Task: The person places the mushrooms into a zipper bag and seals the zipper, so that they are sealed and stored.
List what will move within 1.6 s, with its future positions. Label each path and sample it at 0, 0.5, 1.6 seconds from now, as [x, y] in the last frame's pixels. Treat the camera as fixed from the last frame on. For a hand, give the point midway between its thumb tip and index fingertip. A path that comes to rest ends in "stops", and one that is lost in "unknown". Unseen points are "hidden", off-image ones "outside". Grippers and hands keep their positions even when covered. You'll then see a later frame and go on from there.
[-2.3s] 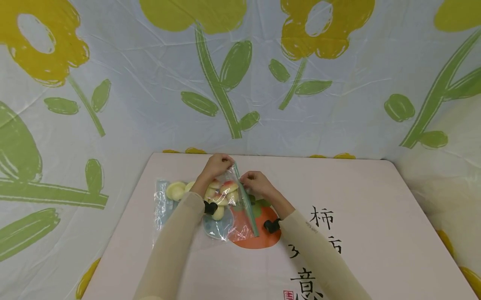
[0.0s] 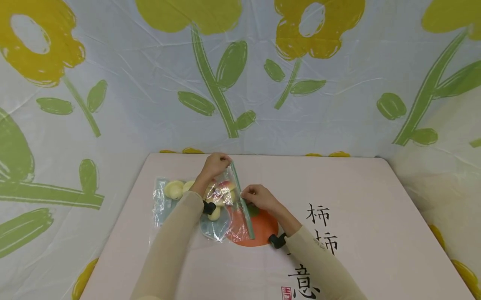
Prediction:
right hand: [243, 197] [245, 204] [249, 221]

